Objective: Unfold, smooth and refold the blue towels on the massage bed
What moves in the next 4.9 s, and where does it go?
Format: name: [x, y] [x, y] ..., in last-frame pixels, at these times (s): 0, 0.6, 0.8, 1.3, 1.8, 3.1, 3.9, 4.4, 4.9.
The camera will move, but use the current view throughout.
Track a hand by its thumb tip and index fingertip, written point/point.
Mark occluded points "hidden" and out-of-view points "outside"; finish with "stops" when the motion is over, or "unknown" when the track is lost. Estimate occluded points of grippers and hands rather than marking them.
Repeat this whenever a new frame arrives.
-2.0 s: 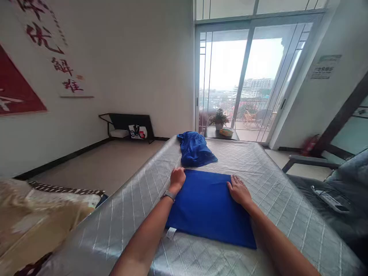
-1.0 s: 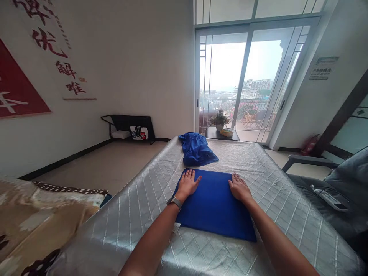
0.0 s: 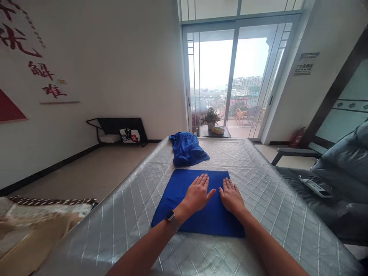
left hand: [214, 188]/[210, 176] [199, 186]/[194, 177] [180, 188]/[175, 179] [178, 189]/[172, 181] [178, 189]/[172, 181] [172, 210]/[168, 192] [175, 208]/[172, 191] [232, 248]/[231, 216] [163, 232]/[164, 213]
right hand: [221, 188]/[224, 179] [221, 188]/[224, 179] [222, 188]/[224, 180] [222, 190]/[225, 180] [221, 205]/[225, 192] [222, 204]/[224, 192] [225, 231]/[229, 213] [226, 233]/[228, 215] [226, 234]/[229, 215]

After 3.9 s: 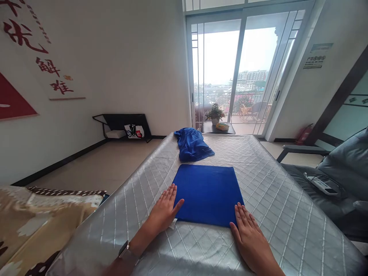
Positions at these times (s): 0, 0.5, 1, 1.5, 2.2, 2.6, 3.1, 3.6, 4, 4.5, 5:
left hand: [183, 201]/[179, 186] [239, 239]/[238, 209] [172, 223]/[173, 206] [172, 220]/[169, 226] [174, 220]/[172, 218] [225, 221]/[226, 202] [180, 208]/[179, 192] [180, 212]/[176, 193] [179, 212]/[175, 193] [225, 199]/[221, 184] [207, 183]/[201, 174]
right hand: [231, 223]/[235, 207] [232, 225]/[234, 209] [232, 226]/[235, 209] [234, 228]/[236, 210] [232, 227]/[234, 210] [231, 228]/[233, 210] [231, 228]/[233, 210] [232, 213]/[235, 196] [226, 187]/[231, 178] stops

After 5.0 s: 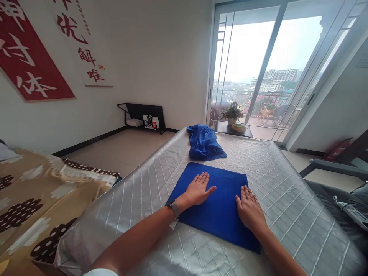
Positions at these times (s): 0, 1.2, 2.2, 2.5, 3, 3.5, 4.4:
left hand: [215, 188]/[210, 176] [196, 179]/[190, 170] [243, 182]/[237, 174] [214, 173]/[208, 166] [201, 169]/[195, 163] [201, 170]/[194, 163] [250, 185]/[243, 176]
right hand: [238, 197]/[243, 188] [236, 182]/[241, 175] [238, 184]/[241, 175] [236, 182]/[241, 175] [236, 182]/[243, 175] [237, 182]/[242, 175] [237, 187]/[238, 176]

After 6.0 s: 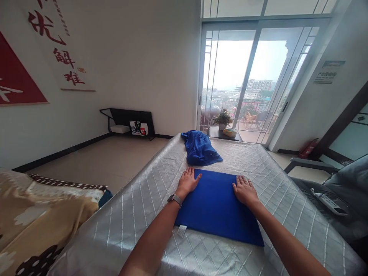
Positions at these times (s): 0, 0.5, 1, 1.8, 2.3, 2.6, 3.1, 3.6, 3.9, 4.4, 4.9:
left hand: [201, 175]/[192, 169] [201, 175]/[192, 169] [243, 202]/[238, 188] [200, 180]/[193, 172] [198, 179]/[191, 172] [196, 179]/[188, 172] [237, 200]/[234, 187] [225, 195]/[221, 184] [200, 184]/[194, 176] [197, 185]/[190, 176] [197, 185]/[191, 176]
right hand: [234, 185]/[238, 177] [233, 189]/[237, 181] [235, 192]/[235, 182] [234, 190]/[237, 182] [234, 191]/[236, 182] [232, 194]/[237, 185] stops

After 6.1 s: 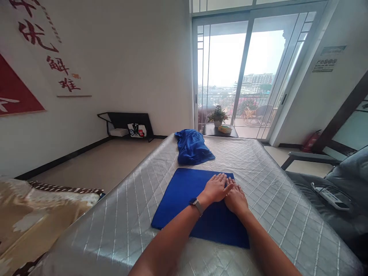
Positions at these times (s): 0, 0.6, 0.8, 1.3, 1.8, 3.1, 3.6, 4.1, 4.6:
left hand: [230, 184]/[227, 176] [201, 177]/[195, 170] [187, 175]/[182, 168] [187, 175]/[182, 168] [187, 175]/[180, 168] [212, 200]/[210, 185] [192, 181]/[188, 173] stops

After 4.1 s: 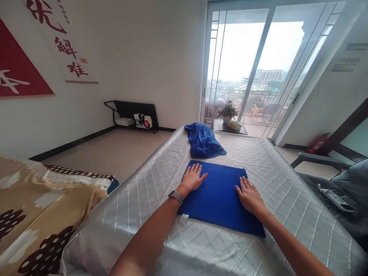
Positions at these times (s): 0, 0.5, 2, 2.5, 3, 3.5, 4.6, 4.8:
left hand: [207, 174]/[202, 166] [208, 174]/[203, 164] [203, 195]/[196, 180] [201, 194]/[195, 179] [247, 218]/[241, 196] [207, 213]/[204, 193] [199, 215]/[195, 195] [207, 214]/[200, 194]
right hand: [236, 188]/[241, 179] [238, 194]/[241, 184] [238, 210]/[242, 196] [238, 210]/[242, 196] [240, 212]/[242, 197] [239, 213]/[241, 198] [236, 193]/[240, 183] [236, 193]/[240, 183]

